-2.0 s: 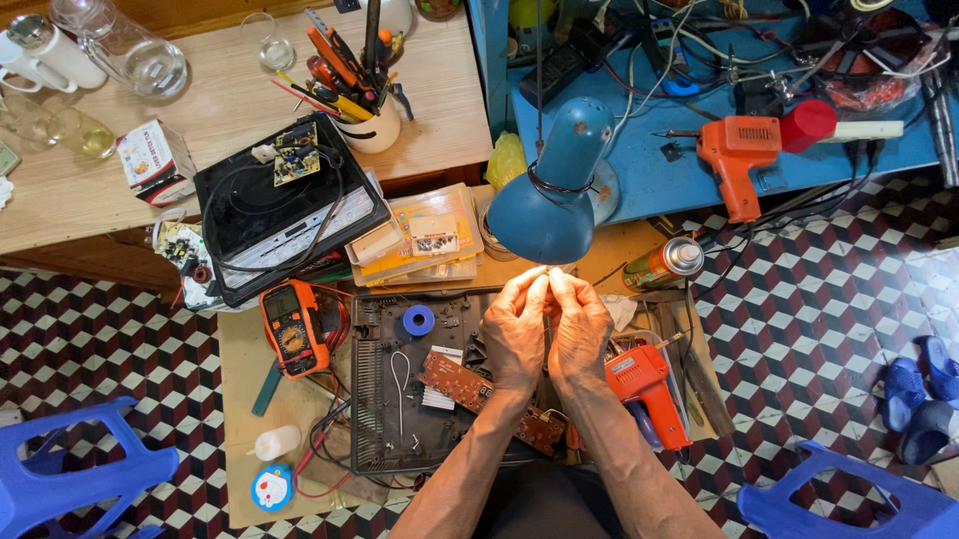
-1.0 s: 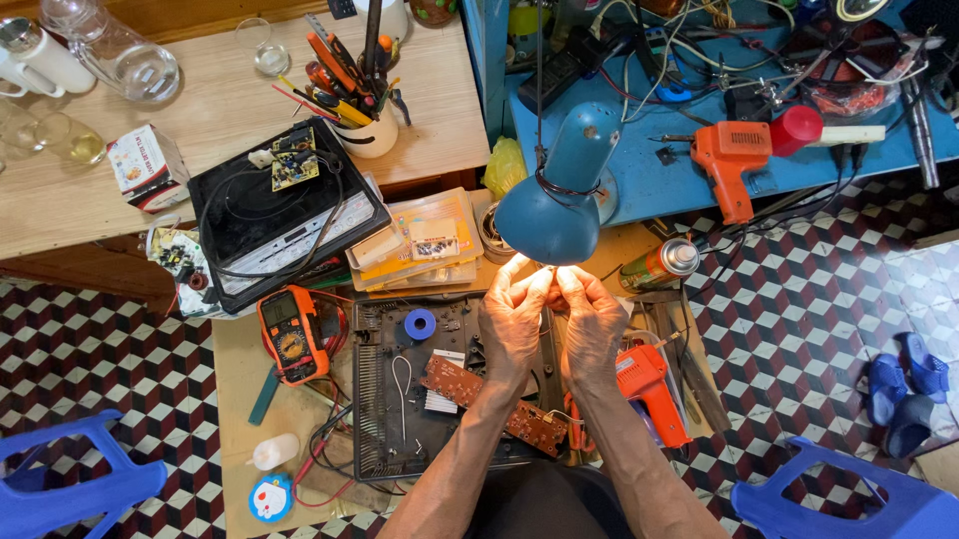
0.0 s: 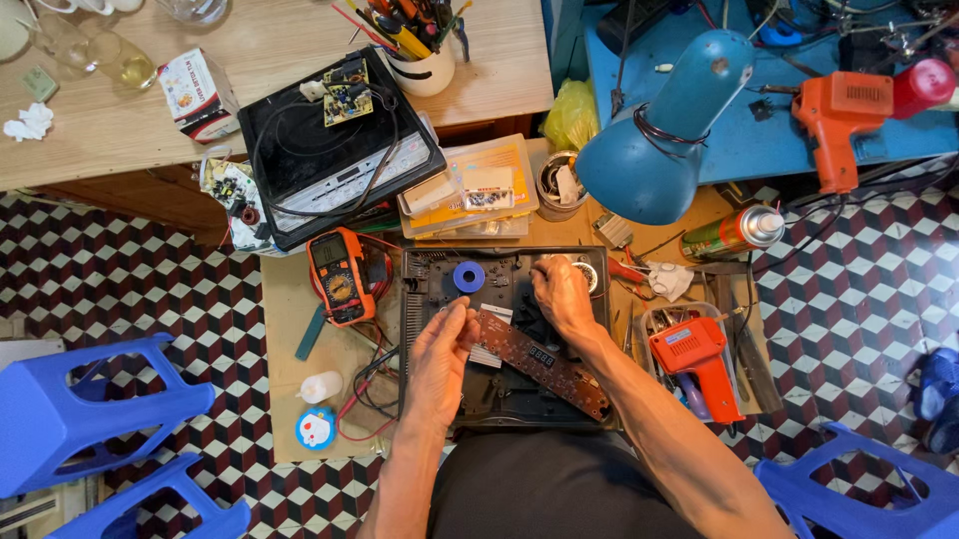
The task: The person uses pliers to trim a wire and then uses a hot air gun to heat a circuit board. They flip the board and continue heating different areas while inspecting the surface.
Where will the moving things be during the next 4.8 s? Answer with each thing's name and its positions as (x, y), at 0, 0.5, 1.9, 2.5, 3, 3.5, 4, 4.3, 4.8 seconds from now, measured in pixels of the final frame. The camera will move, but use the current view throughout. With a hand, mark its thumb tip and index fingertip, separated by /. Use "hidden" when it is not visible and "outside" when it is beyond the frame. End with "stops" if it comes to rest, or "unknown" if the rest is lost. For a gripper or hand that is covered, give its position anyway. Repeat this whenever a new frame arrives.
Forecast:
red-orange soldering gun with blue label: (692, 352) (692, 352) (704, 342) (846, 315) (696, 359) (684, 371) stops
needle-nose pliers with red and black handles: hidden hidden hidden hidden hidden hidden (747, 355) (791, 381) (602, 349)
left hand: (457, 314)/(464, 304) (477, 313)/(482, 307) (526, 365)/(531, 359) (574, 381)/(575, 371) (597, 393)/(596, 385) (620, 393)/(621, 384) (596, 365)/(601, 348) (575, 322)/(581, 312) (556, 262)/(569, 254)
right hand: (539, 271)/(533, 274) (718, 400)/(698, 412) (700, 367)/(703, 353) (835, 351)/(846, 325) (697, 402)/(708, 364) (702, 358)/(700, 336) (771, 363)/(767, 348) (807, 414)/(784, 368) (612, 346)/(582, 341)

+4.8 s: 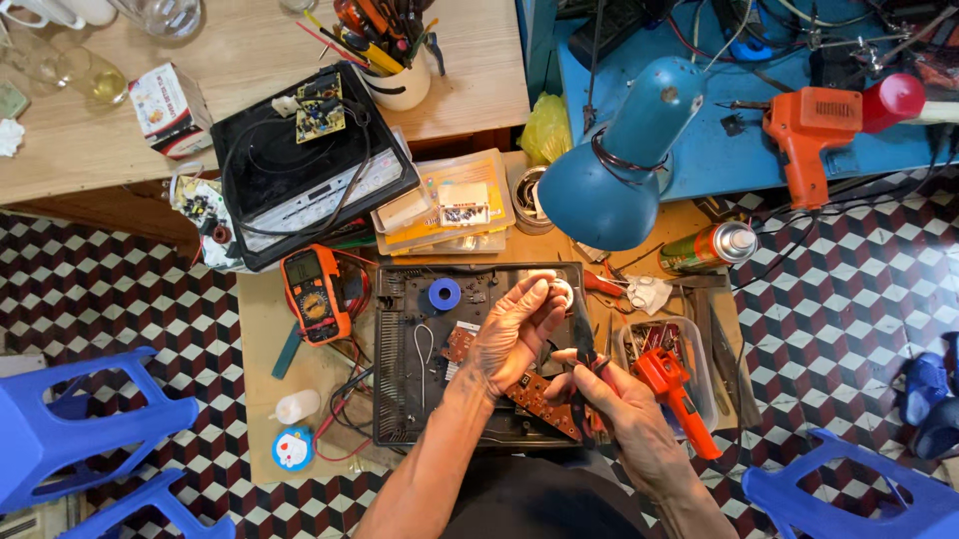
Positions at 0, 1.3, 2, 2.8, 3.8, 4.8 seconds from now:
needle-nose pliers with red and black handles: (581, 374) (572, 327) stops
left hand: (537, 286)/(550, 277) (537, 269)/(548, 259) stops
right hand: (590, 373)/(563, 364) (573, 332)/(547, 347) (579, 333)/(552, 346) (575, 338)/(563, 355) (575, 341)/(548, 354) (575, 335)/(554, 356)

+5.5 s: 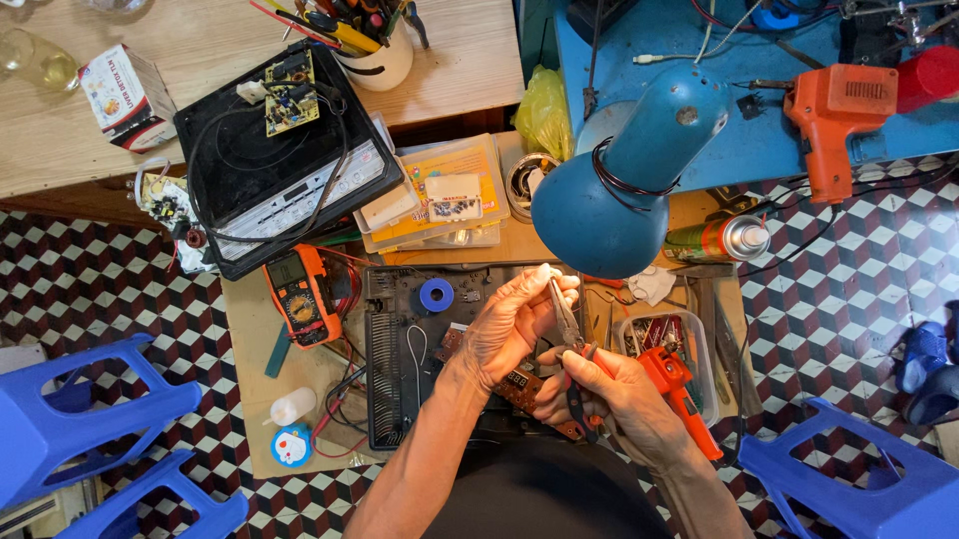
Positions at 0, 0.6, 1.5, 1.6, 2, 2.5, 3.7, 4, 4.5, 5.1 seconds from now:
needle-nose pliers with red and black handles: (575, 344) (577, 344) (576, 343) (576, 342) (579, 339) (576, 342) (576, 342) (576, 342) (576, 344) (600, 360)
right hand: (573, 355)/(543, 363) (579, 353)/(551, 369) (578, 349)/(554, 370) (576, 348)/(552, 367) (568, 350)/(554, 365) (578, 351)/(545, 363) (580, 351)/(549, 366) (582, 350)/(551, 365) (581, 349)/(553, 372) (608, 368)/(577, 371)

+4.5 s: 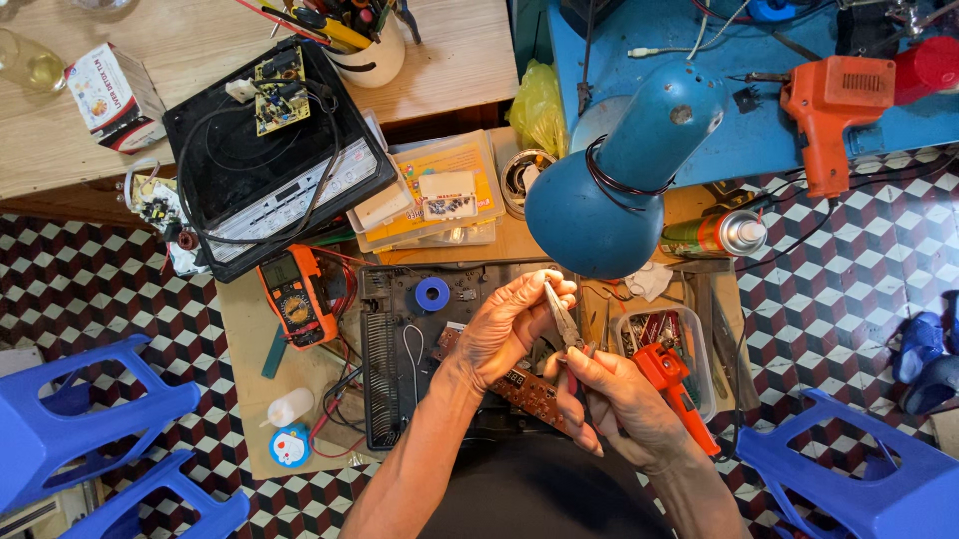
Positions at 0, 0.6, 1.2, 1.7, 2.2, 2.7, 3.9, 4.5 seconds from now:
red-orange soldering gun with blue label: (664, 374) (664, 374) (664, 374) (667, 361) (724, 380) (658, 352) (626, 342) (621, 342)
needle-nose pliers with red and black handles: (572, 344) (598, 359) (612, 361) (607, 369) (607, 369) (607, 369) hidden hidden
tiny electronic component with wire leads: (545, 280) (546, 276) (553, 302) (550, 308) (525, 304) (489, 313) (502, 309) (505, 314)
left hand: (533, 279)/(557, 278) (530, 277)/(546, 275) (538, 303)/(547, 297) (536, 314)/(543, 300) (512, 314)/(516, 301) (474, 325)/(479, 309) (491, 322)/(488, 286) (494, 325)/(491, 286)
right hand: (578, 349)/(550, 373) (605, 367)/(574, 370) (608, 375)/(624, 360) (678, 396)/(710, 359) (720, 420)/(745, 388) (601, 369)/(603, 367) (590, 377)/(591, 353) (585, 367)/(596, 359)

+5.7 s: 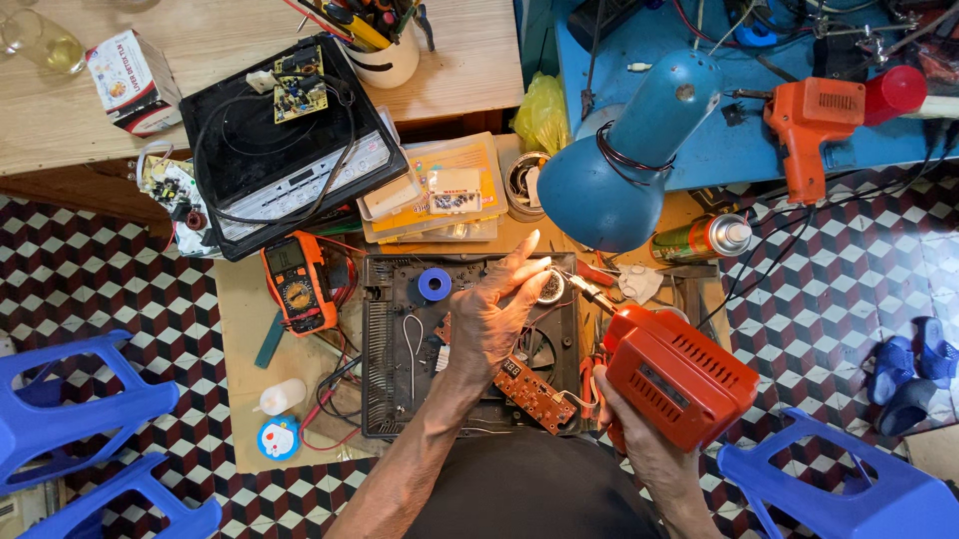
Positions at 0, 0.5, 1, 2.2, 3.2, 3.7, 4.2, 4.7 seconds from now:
red-orange soldering gun with blue label: (674, 374) (671, 370) (669, 367) (671, 374) (652, 357) (611, 330) (608, 327) (659, 341)
tiny electronic component with wire leads: (550, 265) (548, 268) (548, 266) (546, 266) (537, 267) (524, 263) (532, 273) (537, 265)
left hand: (544, 283)/(536, 246) (543, 287)/(533, 243) (542, 285)/(531, 240) (542, 282)/(532, 240) (522, 271)/(523, 255) (506, 265)/(514, 262) (521, 274)/(526, 260) (531, 275)/(531, 258)
right hand: (606, 381)/(635, 336) (656, 396)/(621, 371) (612, 393)/(607, 379) (654, 402)/(617, 384) (596, 383)/(591, 365) (572, 352)/(585, 346) (571, 350)/(582, 346) (600, 351)/(599, 355)

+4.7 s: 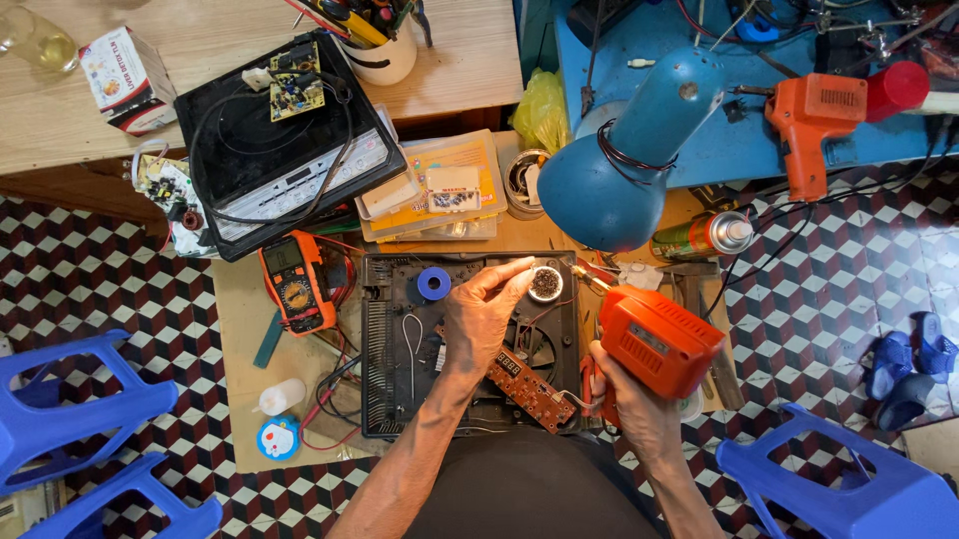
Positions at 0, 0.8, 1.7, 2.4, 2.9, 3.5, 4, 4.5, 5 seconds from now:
red-orange soldering gun with blue label: (658, 343) (671, 356) (659, 355) (660, 358) (660, 359) (696, 380) (670, 377) (651, 366) (649, 392)
long brown circuit board: (511, 376) (511, 376) (511, 376) (511, 376) (511, 376) (511, 376) (511, 376) (511, 376) (492, 377)
left hand: (529, 277)/(529, 260) (539, 279)/(540, 264) (542, 283)/(527, 239) (540, 285)/(525, 240) (540, 286)/(525, 242) (534, 287)/(523, 252) (481, 318)/(474, 295) (445, 353)/(445, 343) (422, 390)/(423, 381)
right hand: (599, 353)/(598, 357) (604, 380)/(599, 364) (599, 374)/(598, 354) (607, 390)/(604, 358) (597, 389)/(594, 367) (664, 385)/(690, 371) (678, 411)/(709, 382) (648, 387)/(676, 362) (498, 405)/(517, 362)

